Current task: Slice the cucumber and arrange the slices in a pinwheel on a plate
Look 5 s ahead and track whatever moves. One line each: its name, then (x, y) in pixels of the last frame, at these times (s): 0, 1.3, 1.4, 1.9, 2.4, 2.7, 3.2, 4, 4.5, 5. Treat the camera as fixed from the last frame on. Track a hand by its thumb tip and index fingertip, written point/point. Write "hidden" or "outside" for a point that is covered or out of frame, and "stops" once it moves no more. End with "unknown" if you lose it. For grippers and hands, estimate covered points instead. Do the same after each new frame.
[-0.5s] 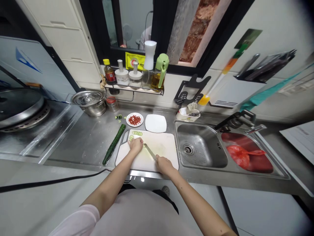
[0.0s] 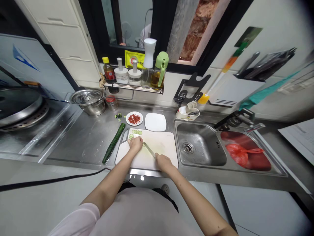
kitchen knife: (152, 152) (152, 154) (152, 155) (162, 157) (163, 157) (161, 156) stops
thin cucumber slice: (144, 144) (145, 144) (145, 145) (145, 143) (140, 145) (131, 143) (131, 142) hidden hidden (130, 142)
thin cucumber slice: hidden hidden hidden hidden hidden (140, 133) (140, 133) (140, 132) (141, 134) (146, 144)
left hand: (141, 141)/(142, 142) (141, 141)/(142, 142) (141, 142)/(142, 142) (142, 144)/(144, 143) (138, 144)/(138, 142) (128, 142)/(129, 140) (128, 142)/(129, 141) (139, 133)/(140, 131) (138, 134)/(140, 133) (143, 142)/(145, 142)
right hand: (159, 160)/(156, 158) (159, 163)/(156, 161) (159, 164)/(157, 162) (166, 164)/(165, 164) (167, 163)/(166, 163) (165, 162)/(165, 163) stops

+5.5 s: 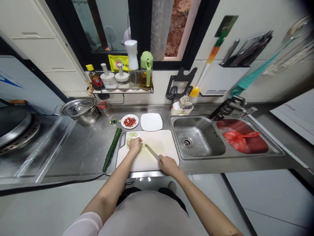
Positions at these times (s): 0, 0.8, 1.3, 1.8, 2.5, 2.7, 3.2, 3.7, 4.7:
kitchen knife: (155, 155) (152, 153) (152, 152) (153, 153) (153, 152) (153, 152) (154, 153) (156, 155) (161, 152)
thin cucumber slice: (144, 146) (144, 146) (144, 145) (144, 145) (144, 145) (144, 145) (145, 145) (144, 145) (129, 150)
left hand: (141, 143)/(142, 142) (141, 143)/(141, 142) (141, 143)/(142, 142) (141, 143)/(142, 142) (141, 143)/(142, 141) (141, 143)/(142, 141) (142, 143)/(142, 142) (141, 141)/(142, 142) (126, 149)/(126, 148)

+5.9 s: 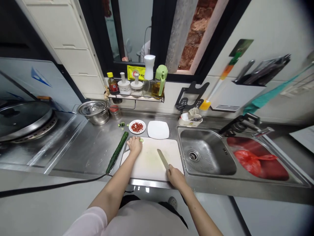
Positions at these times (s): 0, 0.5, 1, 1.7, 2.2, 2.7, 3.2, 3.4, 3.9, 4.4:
kitchen knife: (165, 162) (165, 162) (165, 162) (165, 162) (160, 164) stops
thin cucumber slice: (141, 140) (141, 140) (143, 140) (149, 153) stops
left hand: (141, 141)/(140, 139) (139, 141)/(141, 140) (140, 141)/(142, 140) (146, 152)/(148, 151) stops
right hand: (169, 170)/(168, 170) (170, 170)/(168, 170) (170, 171)/(169, 170) (170, 170)/(170, 169) (166, 171)/(165, 170) (165, 170)/(164, 169) stops

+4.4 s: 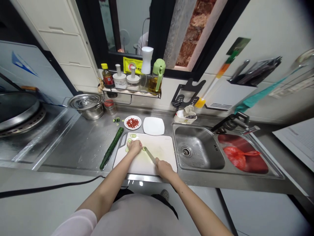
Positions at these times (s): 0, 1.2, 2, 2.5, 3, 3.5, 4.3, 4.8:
kitchen knife: (153, 158) (152, 157) (152, 158) (153, 158) (158, 160) stops
thin cucumber slice: (144, 148) (145, 148) (145, 148) (145, 148) (132, 147) (127, 151) hidden hidden
left hand: (141, 147)/(141, 146) (143, 148)/(141, 146) (141, 148)/(143, 147) (141, 148)/(142, 146) (131, 148)/(129, 146) (124, 153)/(124, 150) (128, 143)/(129, 140) (132, 136)/(131, 133)
right hand: (158, 165)/(156, 163) (158, 164)/(156, 163) (158, 165)/(156, 164) (158, 165)/(157, 164) (162, 166)/(162, 165) stops

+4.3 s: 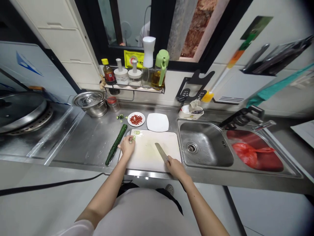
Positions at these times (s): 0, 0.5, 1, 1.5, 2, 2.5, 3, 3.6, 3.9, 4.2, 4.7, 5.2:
kitchen knife: (163, 155) (164, 155) (164, 155) (165, 155) (163, 155) (157, 158) (154, 158) stops
thin cucumber slice: hidden hidden (138, 132) (139, 134) (146, 148) stops
left hand: (132, 141)/(133, 137) (136, 133)/(135, 130) (137, 133)/(137, 131) (138, 134)/(138, 133) (144, 147)/(145, 146) stops
right hand: (168, 161)/(167, 161) (168, 162)/(167, 162) (167, 162)/(167, 162) (168, 162)/(167, 162) (167, 162)/(167, 162) (162, 165)/(161, 163) (160, 164)/(159, 163) stops

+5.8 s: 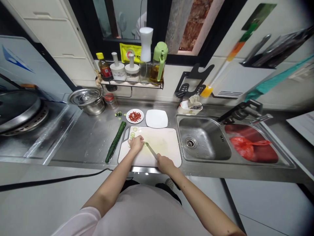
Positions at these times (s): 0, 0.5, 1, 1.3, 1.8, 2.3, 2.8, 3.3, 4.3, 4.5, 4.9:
kitchen knife: (154, 153) (154, 154) (157, 159) (159, 156) (168, 149) (166, 146) (167, 146) (166, 145) (166, 146) (166, 146) (165, 148)
thin cucumber slice: (146, 144) (146, 144) (146, 145) (147, 144) (143, 147) (130, 146) (130, 147) hidden hidden hidden (130, 148)
thin cucumber slice: (135, 129) (135, 129) (135, 129) (135, 129) (135, 129) (135, 129) (135, 129) (135, 129) (139, 131) (144, 136) (148, 143)
left hand: (143, 142)/(143, 140) (143, 142)/(143, 140) (143, 142)/(144, 142) (145, 144)/(145, 143) (141, 146)/(140, 145) (128, 146)/(128, 145) (128, 147)/(128, 145) (133, 137)/(132, 135) (137, 131)/(138, 129) (142, 136)/(142, 134) (144, 142)/(146, 140)
right hand: (160, 161)/(157, 160) (160, 164)/(158, 161) (163, 166)/(160, 165) (164, 163)/(164, 162) (169, 155)/(169, 151) (168, 152)/(169, 146) (168, 152)/(168, 147) (169, 152)/(168, 149) (169, 153)/(167, 150) stops

